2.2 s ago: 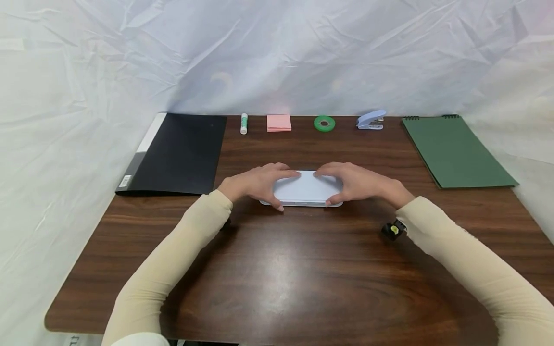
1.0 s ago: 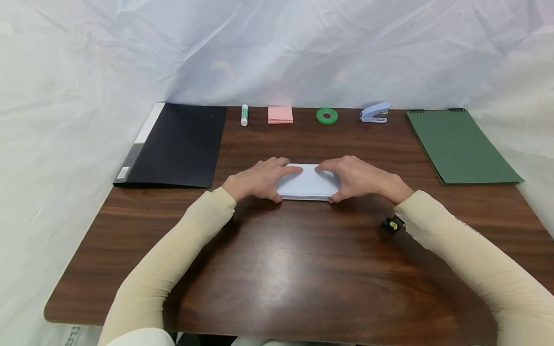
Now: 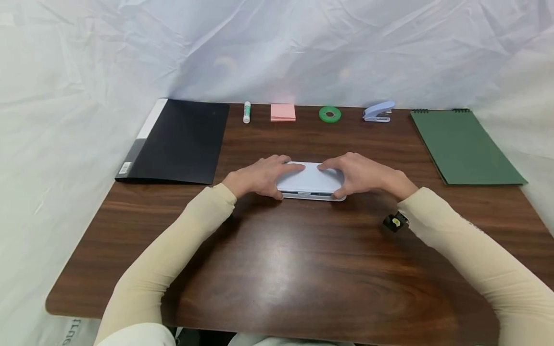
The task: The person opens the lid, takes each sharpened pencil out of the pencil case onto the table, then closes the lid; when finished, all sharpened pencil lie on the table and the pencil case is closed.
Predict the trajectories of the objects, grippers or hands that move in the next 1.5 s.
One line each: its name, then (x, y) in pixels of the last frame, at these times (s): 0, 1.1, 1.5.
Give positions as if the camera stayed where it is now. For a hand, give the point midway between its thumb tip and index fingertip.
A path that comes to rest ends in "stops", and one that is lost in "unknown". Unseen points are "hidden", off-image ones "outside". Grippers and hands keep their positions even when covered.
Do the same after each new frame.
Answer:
left hand: (295, 184) (278, 177) (275, 170)
right hand: (327, 183) (328, 178) (328, 163)

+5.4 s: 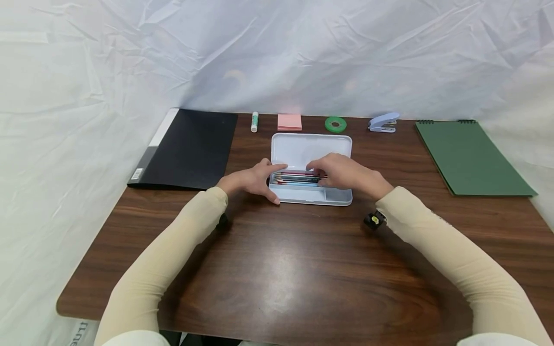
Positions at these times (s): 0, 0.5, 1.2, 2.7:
right hand: (314, 178) (313, 180) (311, 179) (325, 169)

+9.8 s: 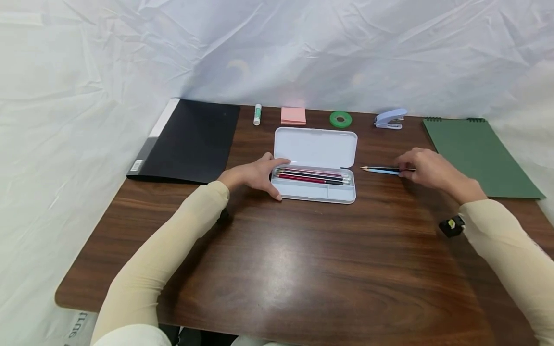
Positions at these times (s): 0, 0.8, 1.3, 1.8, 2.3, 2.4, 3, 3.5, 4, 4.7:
right hand: (402, 170) (400, 168) (400, 168) (397, 161) (345, 163) (334, 167) (315, 177) (313, 177) stops

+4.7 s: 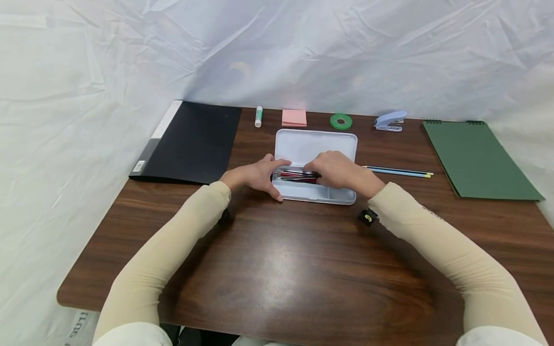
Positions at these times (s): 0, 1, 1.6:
dark pencil with white eraser: (305, 174) (310, 170) (330, 170)
right hand: (311, 177) (315, 173) (337, 171)

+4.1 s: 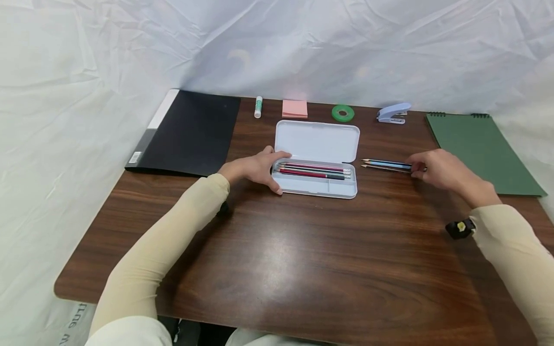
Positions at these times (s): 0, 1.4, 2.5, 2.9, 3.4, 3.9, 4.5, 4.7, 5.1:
dark pencil with white eraser: (397, 170) (409, 172) stops
black and silver striped pencil: hidden hidden hidden hidden (305, 167) (307, 166) (309, 164) (314, 164) (329, 164)
right hand: (417, 168) (402, 157) (324, 173) (320, 172) (319, 171) (317, 170) (319, 169) (324, 168) (342, 167)

